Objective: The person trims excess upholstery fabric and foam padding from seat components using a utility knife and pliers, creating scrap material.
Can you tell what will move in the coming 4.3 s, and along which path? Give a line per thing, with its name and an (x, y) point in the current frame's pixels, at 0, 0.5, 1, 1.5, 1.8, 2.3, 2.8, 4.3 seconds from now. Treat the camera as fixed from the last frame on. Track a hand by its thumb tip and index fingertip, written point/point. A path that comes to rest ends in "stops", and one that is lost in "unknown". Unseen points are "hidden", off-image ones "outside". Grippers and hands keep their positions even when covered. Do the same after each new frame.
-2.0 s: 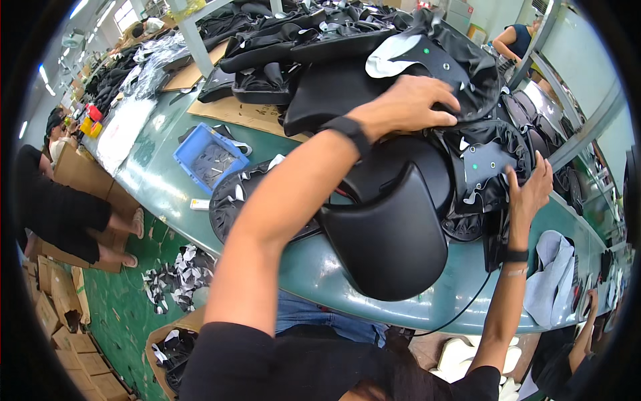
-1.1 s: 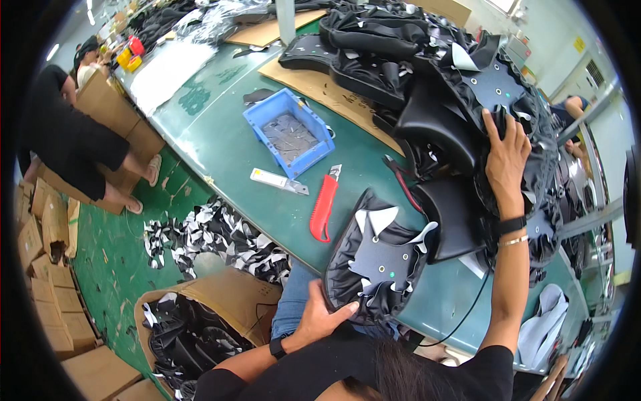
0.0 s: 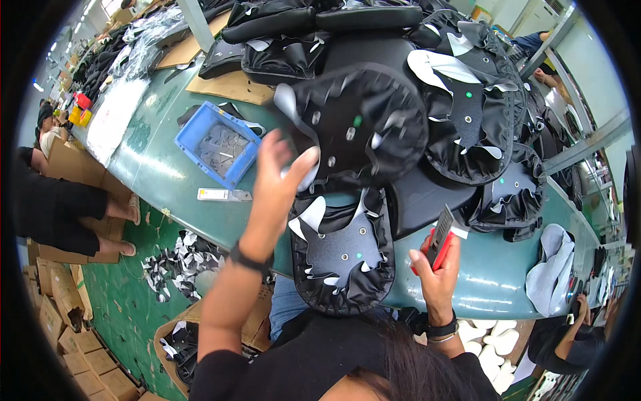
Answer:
red utility knife: (437, 244) (421, 263) (391, 247) (398, 252) (488, 247) (513, 231) (493, 159) (413, 284)
black padded seat 1: (343, 253) (343, 253) (344, 267) (337, 259) (340, 258) (340, 258) (340, 258) (348, 260)
black padded seat 2: (351, 126) (386, 32) (381, 86) (315, 151) (311, 148) (333, 133) hidden hidden
black padded seat 3: (467, 116) (467, 116) (467, 116) (467, 116) (467, 116) (478, 137) hidden hidden
left hand: (311, 152)/(278, 135) (366, 63)/(377, 73) (318, 253)/(319, 240) (294, 182)/(267, 167) (271, 147)/(233, 139) (273, 146)/(278, 146) (340, 188)/(338, 171) (339, 257)/(344, 244)
right hand: (412, 252)/(432, 234) (402, 272)/(414, 255) (380, 265)/(386, 238) (386, 263)/(396, 240) (466, 241)/(486, 232) (516, 222)/(514, 208) (491, 165)/(488, 141) (420, 303)/(406, 272)

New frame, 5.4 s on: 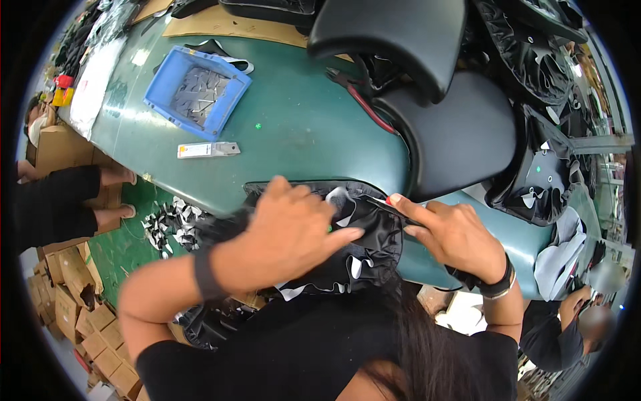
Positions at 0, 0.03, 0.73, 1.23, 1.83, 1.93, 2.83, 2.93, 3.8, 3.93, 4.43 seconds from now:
red utility knife: (399, 209) (396, 209) (398, 211) (412, 251) (401, 220) (407, 240) (399, 192) (396, 194) (415, 249) (409, 238) (410, 252)
black padded seat 1: (335, 241) (335, 242) (319, 234) (323, 236) (317, 234) (317, 228) (323, 231) (324, 228) (325, 215) (319, 216) (324, 206)
left hand: (344, 236)/(315, 225) (360, 231)/(328, 224) (355, 209)/(339, 200) (365, 190)/(347, 192) (337, 194)/(316, 202) (294, 166)/(288, 186) (342, 183)/(336, 178) (352, 190)/(340, 188) (376, 200)/(363, 199) (375, 227)/(362, 217) (373, 213)/(349, 213)
right hand: (414, 232)/(398, 197) (414, 230)/(397, 196) (411, 236)/(401, 200) (408, 269)/(414, 231) (417, 249)/(405, 211) (411, 267)/(410, 230) (419, 218)/(405, 180) (418, 221)/(402, 184) (418, 270)/(420, 234) (422, 262)/(419, 225) (416, 278)/(417, 240)

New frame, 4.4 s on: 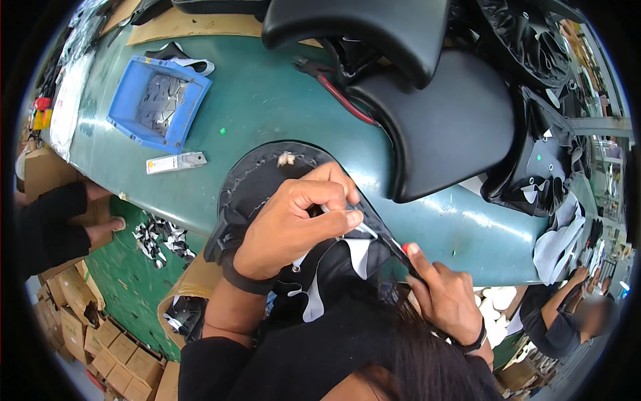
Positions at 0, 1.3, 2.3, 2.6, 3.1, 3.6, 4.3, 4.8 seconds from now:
red utility knife: (403, 257) (402, 244) (375, 264) (376, 244) (384, 269) (388, 249) (384, 248) (392, 235)
black padded seat 1: (301, 221) (294, 215) (303, 222) (293, 206) (289, 193) (301, 260) (294, 253) (86, 95)
black and white fabric offcut 1: hidden hidden hidden hidden hidden (210, 220) (314, 254) (220, 228)
left hand: (356, 226)/(329, 227) (353, 207)/(331, 221) (322, 105)/(329, 134) (341, 242)/(323, 226) (317, 179)/(287, 178) (137, 149)/(181, 180) (319, 254)/(297, 215) (141, 261)/(127, 259)
right hand: (410, 283)/(409, 244) (402, 267)/(406, 229) (377, 283)/(375, 247) (394, 270)/(388, 236) (389, 288)/(391, 254) (391, 276)/(393, 236) (380, 270)/(392, 229) (369, 259)/(385, 233)

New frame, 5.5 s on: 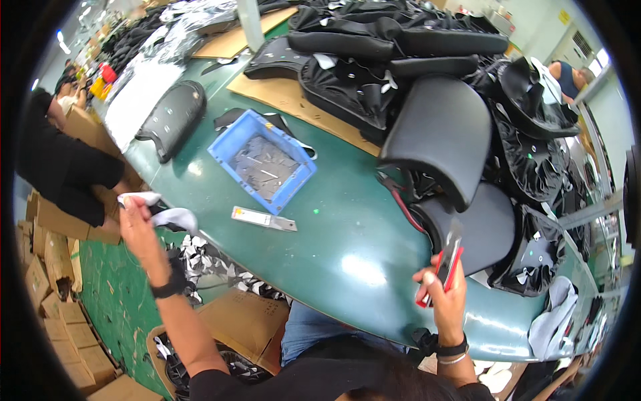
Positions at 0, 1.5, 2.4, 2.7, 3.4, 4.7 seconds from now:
red utility knife: (444, 265) (444, 291) (437, 327) (437, 320) (422, 302) (429, 284)
black padded seat 4: (439, 135) (368, 296) (373, 292) (370, 298) (360, 266) (366, 283)
left hand: (128, 199)/(143, 201) (390, 324)/(410, 299) (369, 338)/(391, 314) (415, 312)/(412, 303) (432, 248)/(408, 255) (406, 269)/(391, 266)
right hand: (426, 275)/(433, 262) (438, 305)/(448, 278) (440, 347)/(443, 320) (440, 335)/(441, 308) (416, 320)/(429, 288) (434, 302)/(435, 273)

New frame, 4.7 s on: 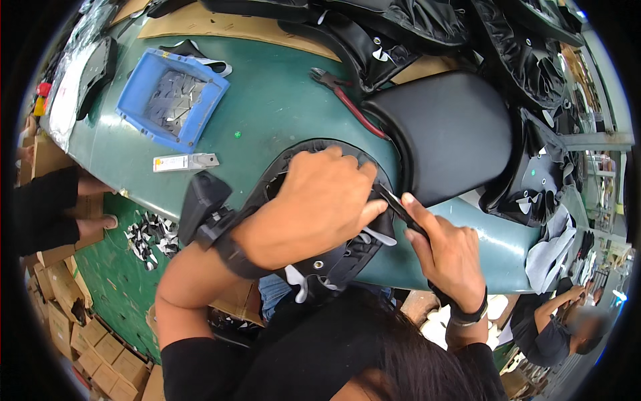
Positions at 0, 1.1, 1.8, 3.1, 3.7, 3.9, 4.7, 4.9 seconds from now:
red utility knife: (401, 211) (399, 231) (418, 238) (388, 236) (393, 253) (382, 258) (394, 262) (435, 246)
black padded seat 4: (320, 216) (314, 212) (299, 203) (297, 181) (291, 187) (291, 185) (336, 247) (336, 247)
black and white fabric offcut 2: hidden hidden hidden hidden hidden (308, 192) (167, 152) (213, 197)
left hand: (364, 194)/(343, 192) (371, 226)/(357, 210) (377, 231)/(358, 226) (346, 205)/(335, 188) (343, 211)/(311, 202) (308, 161)/(298, 176) (61, 146)/(69, 164) (150, 325)/(181, 327)
right hand: (410, 234)/(407, 196) (408, 253)/(405, 215) (422, 258)/(423, 221) (396, 254)/(387, 219) (391, 267)/(389, 230) (382, 276)/(388, 241) (389, 288)/(404, 250) (419, 262)/(443, 233)

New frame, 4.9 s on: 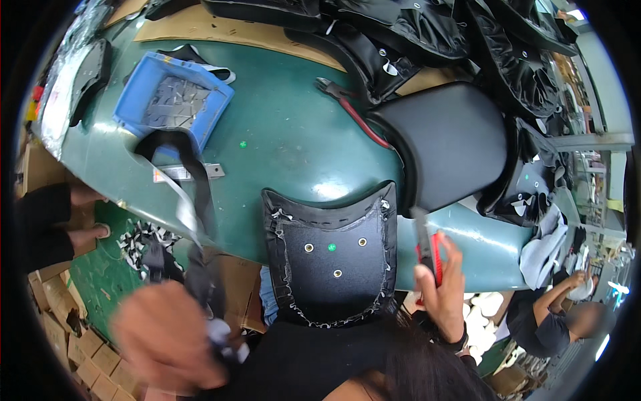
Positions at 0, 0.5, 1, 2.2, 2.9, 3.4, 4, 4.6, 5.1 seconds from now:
red utility knife: (428, 253) (385, 232) (373, 233) (376, 203) (409, 248) (410, 266) (399, 233) (372, 207) (383, 231)
black padded seat 4: (330, 259) (149, 171) (75, 41) (75, 41) (75, 41) hidden hidden hidden hidden
black padded seat 5: hidden outside outside (315, 247) (318, 256) (322, 264) (319, 256) (295, 245) (301, 240)
left hand: (163, 387)/(191, 378) (92, 245)/(102, 205) outside (354, 261)/(359, 234) (378, 260)/(366, 256) (389, 228)/(366, 218) (380, 223)/(354, 223) (346, 184)/(320, 185) (343, 225)/(327, 220)
right hand: (414, 270)/(435, 239) (369, 250)/(375, 221) (363, 248)/(368, 229) (395, 227)/(374, 191) (421, 269)/(418, 237) (408, 287)/(415, 250) (415, 257)/(411, 222) (386, 231)/(380, 192) (394, 253)/(385, 214)

